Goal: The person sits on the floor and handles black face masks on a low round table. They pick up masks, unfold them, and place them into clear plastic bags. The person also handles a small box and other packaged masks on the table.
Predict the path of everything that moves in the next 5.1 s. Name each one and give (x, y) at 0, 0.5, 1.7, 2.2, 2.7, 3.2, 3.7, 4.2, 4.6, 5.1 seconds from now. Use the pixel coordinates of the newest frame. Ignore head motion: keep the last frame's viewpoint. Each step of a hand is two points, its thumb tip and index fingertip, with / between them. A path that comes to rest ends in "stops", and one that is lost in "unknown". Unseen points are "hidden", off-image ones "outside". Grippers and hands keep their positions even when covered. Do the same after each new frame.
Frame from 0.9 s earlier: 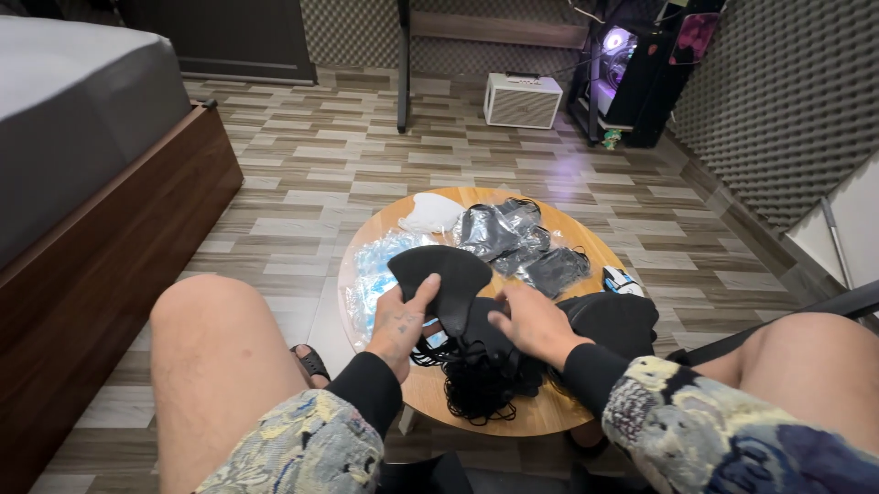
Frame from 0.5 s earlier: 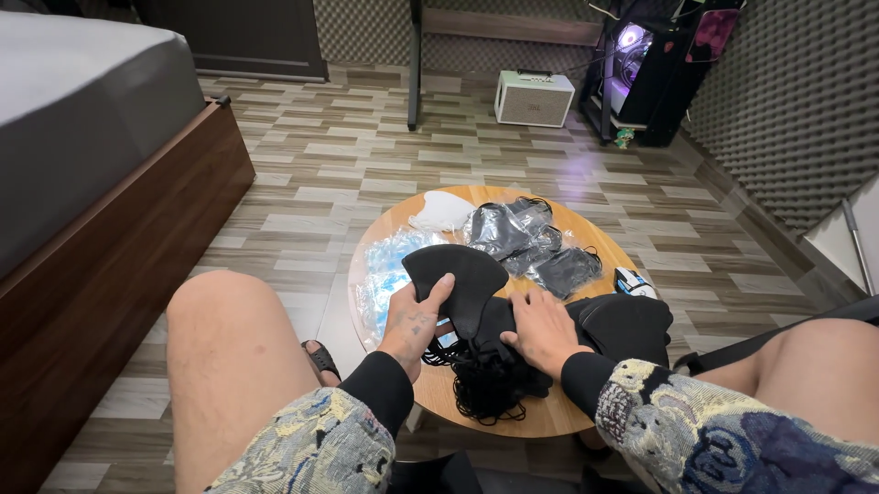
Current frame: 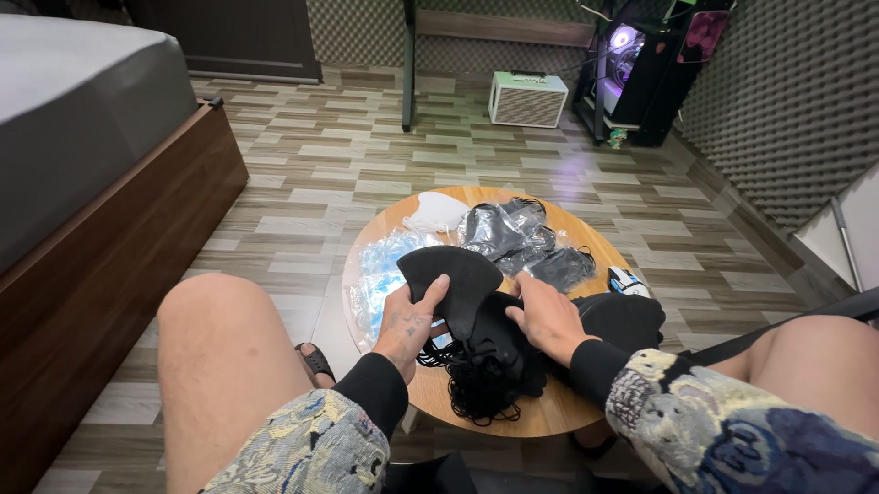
stack of black face masks: (453, 279) (458, 277) (473, 291) (490, 304) (488, 302) (494, 301) (476, 288) (456, 277) (453, 281) (493, 286)
single black face mask: (500, 327) (542, 307) (505, 314) (497, 307) (492, 305) (497, 304) hidden hidden hidden hidden
left hand: (453, 271)/(446, 283) (457, 268)/(451, 282) (493, 281)/(493, 309) (453, 244)/(460, 255) (447, 250)/(464, 258) (476, 256)/(478, 272) (480, 284)/(472, 299) (457, 275)/(449, 285) (452, 278)/(446, 287) (426, 289)/(409, 298)
right hand: (511, 315)/(518, 302) (560, 286)/(554, 290) (504, 279)/(516, 270) (510, 269)/(500, 276) (501, 273)/(486, 293) (506, 263)/(494, 269) (521, 262)/(512, 265) (499, 313)/(501, 307) (477, 306)/(471, 295) (503, 276)/(514, 279)

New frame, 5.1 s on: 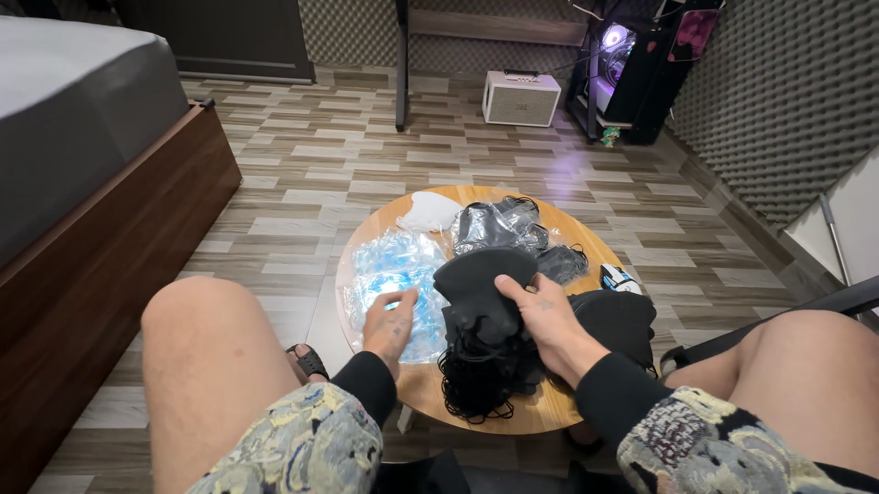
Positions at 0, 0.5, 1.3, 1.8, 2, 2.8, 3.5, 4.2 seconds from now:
stack of black face masks: (483, 285) (502, 285) (492, 277) (492, 294) (489, 306) (520, 237) (504, 273) (506, 285)
clear plastic bag: hidden (398, 314) (410, 252) (443, 257) (442, 264) (470, 291) (479, 289) (489, 288)
left hand: (418, 290)/(401, 299) (382, 320)/(340, 338) (416, 255)/(397, 237) (443, 260)/(437, 252) (445, 260)/(441, 261) (467, 278)/(461, 271) (485, 278)/(479, 262) (460, 255)/(458, 262)
right hand: (493, 276)/(505, 279) (512, 275)/(526, 281) (515, 269)/(507, 280) (508, 282)/(514, 282) (501, 295)/(509, 286) (528, 224)/(530, 209) (501, 263)/(492, 255) (525, 274)/(536, 292)

